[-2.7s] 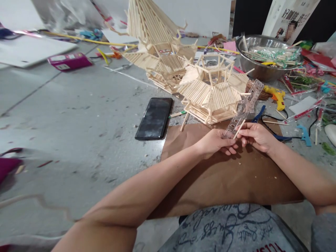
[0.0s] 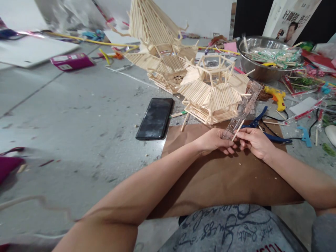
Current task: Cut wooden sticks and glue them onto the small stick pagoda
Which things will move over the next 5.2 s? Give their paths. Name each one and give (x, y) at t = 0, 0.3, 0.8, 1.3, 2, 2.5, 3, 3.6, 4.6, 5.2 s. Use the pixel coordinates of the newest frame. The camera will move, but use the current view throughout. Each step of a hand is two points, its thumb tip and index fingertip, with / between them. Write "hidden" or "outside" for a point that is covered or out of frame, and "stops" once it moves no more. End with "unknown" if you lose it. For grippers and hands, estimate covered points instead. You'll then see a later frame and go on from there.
clear plastic stencil ruler: (244, 111) (244, 111) (244, 110) (245, 116) (240, 123) (239, 132) stops
short wooden stick: (238, 131) (238, 131) (238, 131) (236, 134) (236, 134) (233, 133) (234, 142) (234, 144) (235, 141) (232, 142)
left hand: (237, 146)/(238, 145) (237, 145)/(239, 146) (237, 146)/(239, 146) (233, 145)/(237, 145) (230, 140)/(221, 149) (239, 135)/(242, 131) (240, 141)/(242, 136) (238, 144)/(242, 139) (235, 149)/(242, 136) (235, 141)/(235, 146)
right hand: (235, 134)/(236, 135) (236, 134)/(236, 136) (236, 133)/(235, 135) (234, 136)/(234, 137) (234, 136)/(233, 138) (230, 136)/(231, 139) (232, 146)/(232, 145) (233, 148)/(233, 148) (233, 147)/(233, 144) (274, 122)/(274, 123)

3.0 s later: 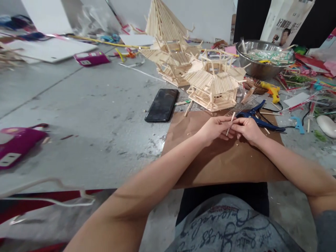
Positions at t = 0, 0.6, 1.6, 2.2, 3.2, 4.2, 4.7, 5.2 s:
longer wooden stick: (270, 113) (270, 113) (270, 113) (267, 112) (234, 124) (233, 129) (232, 131) (234, 133)
left hand: (235, 122)/(238, 120) (233, 125)/(238, 122) (232, 132)/(238, 121) (231, 123)/(231, 127) (235, 135)/(235, 133) (235, 131)/(237, 134) (237, 130)/(238, 133) (237, 131)/(237, 137)
right hand: (228, 126)/(229, 128) (228, 128)/(230, 129) (229, 127)/(229, 127) (268, 113)/(268, 114) (234, 126)/(236, 114) (235, 122)/(230, 121) (235, 122)/(233, 126) (234, 124)/(232, 126)

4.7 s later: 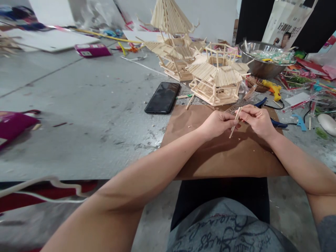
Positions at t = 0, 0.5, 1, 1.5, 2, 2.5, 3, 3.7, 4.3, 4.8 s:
short wooden stick: (236, 118) (236, 118) (237, 118) (231, 111) (227, 108) (228, 121) (228, 120) (234, 123) (232, 117) (233, 116)
longer wooden stick: (235, 123) (237, 125) (237, 126) (234, 119) (232, 112) (234, 123) (240, 107) (238, 115) (234, 108) (234, 107)
left hand: (239, 123)/(240, 126) (240, 124)/(239, 130) (240, 125)/(241, 129) (240, 116)/(239, 118) (236, 112)/(236, 112) (228, 125)/(228, 131) (236, 115)/(235, 119) (242, 123)/(241, 128) (240, 117)/(236, 120) (238, 116)/(236, 120)
right hand: (238, 114)/(236, 118) (237, 116)/(235, 119) (237, 116)/(236, 120) (239, 109)/(239, 108) (233, 120)/(232, 124) (234, 126)/(233, 128) (241, 111)/(240, 111) (235, 116)/(237, 122) (229, 133)/(234, 98) (230, 131)/(240, 94)

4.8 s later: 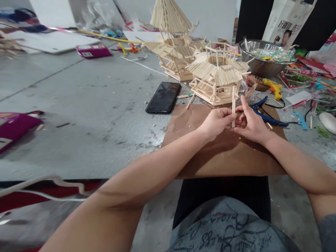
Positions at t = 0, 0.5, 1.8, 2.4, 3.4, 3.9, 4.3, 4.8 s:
blue cutting pliers: (258, 112) (256, 112) (260, 86) (268, 90) (246, 111) stops
left hand: (238, 115)/(236, 119) (234, 116)/(235, 119) (235, 117)/(236, 120) (236, 118)/(235, 121) (237, 122)/(232, 127) (237, 121)/(233, 127) (238, 120)/(233, 126) (235, 122)/(231, 126)
right hand: (230, 130)/(240, 93) (257, 119)/(260, 109) (258, 102)/(250, 98) (262, 109)/(258, 95) (253, 122)/(243, 110) (255, 121)/(244, 111) (254, 122)/(246, 115) (250, 122)/(249, 120)

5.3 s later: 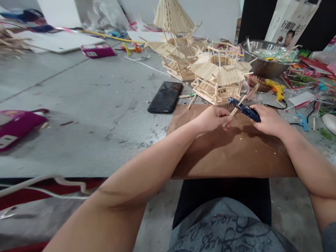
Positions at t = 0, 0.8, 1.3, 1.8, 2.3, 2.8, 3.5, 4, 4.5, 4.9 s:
short wooden stick: (229, 118) (228, 116) (229, 110) (227, 106) (221, 100) (220, 106) (229, 108) (228, 109) (227, 105) (226, 105)
longer wooden stick: (236, 110) (235, 109) (236, 102) (236, 100) (237, 99) (235, 101) (240, 105) (240, 106) (238, 103) (237, 103)
blue cutting pliers: (245, 110) (243, 110) (244, 106) (243, 105) (245, 103) (240, 107) (242, 110) (242, 111) (241, 108) (240, 108)
left hand: (235, 119)/(231, 126) (232, 118)/(229, 124) (229, 114)/(231, 115) (233, 104)/(227, 112) (226, 102)/(227, 103) (232, 106)/(227, 112) (240, 111)/(227, 118) (238, 113)/(225, 119) (237, 107)/(228, 114) (237, 107)/(226, 115)
right hand: (253, 121)/(247, 113) (249, 122)/(249, 114) (249, 120)/(249, 113) (248, 120)/(246, 111) (249, 119)/(248, 107) (246, 121)/(244, 110) (248, 122)/(243, 106) (249, 123)/(244, 110) (248, 122)/(245, 111) (247, 122)/(243, 110)

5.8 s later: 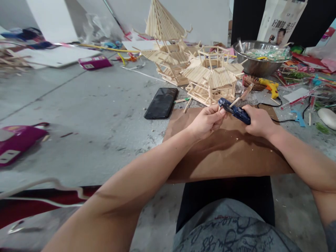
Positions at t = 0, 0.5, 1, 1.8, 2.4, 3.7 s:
longer wooden stick: (230, 106) (231, 108) (232, 109) (231, 105) (231, 109) (225, 117)
blue cutting pliers: (236, 111) (236, 111) (237, 113) (250, 99) (260, 101) (261, 101)
left hand: (229, 112)/(223, 118) (230, 114)/(224, 119) (229, 115)/(223, 122) (227, 112)/(224, 121) (226, 112)/(227, 119) (235, 116)/(232, 125)
right hand: (244, 124)/(240, 113) (246, 123)/(237, 107) (246, 124)/(238, 112) (251, 110)/(249, 90) (256, 102)/(264, 91) (232, 117)/(234, 123)

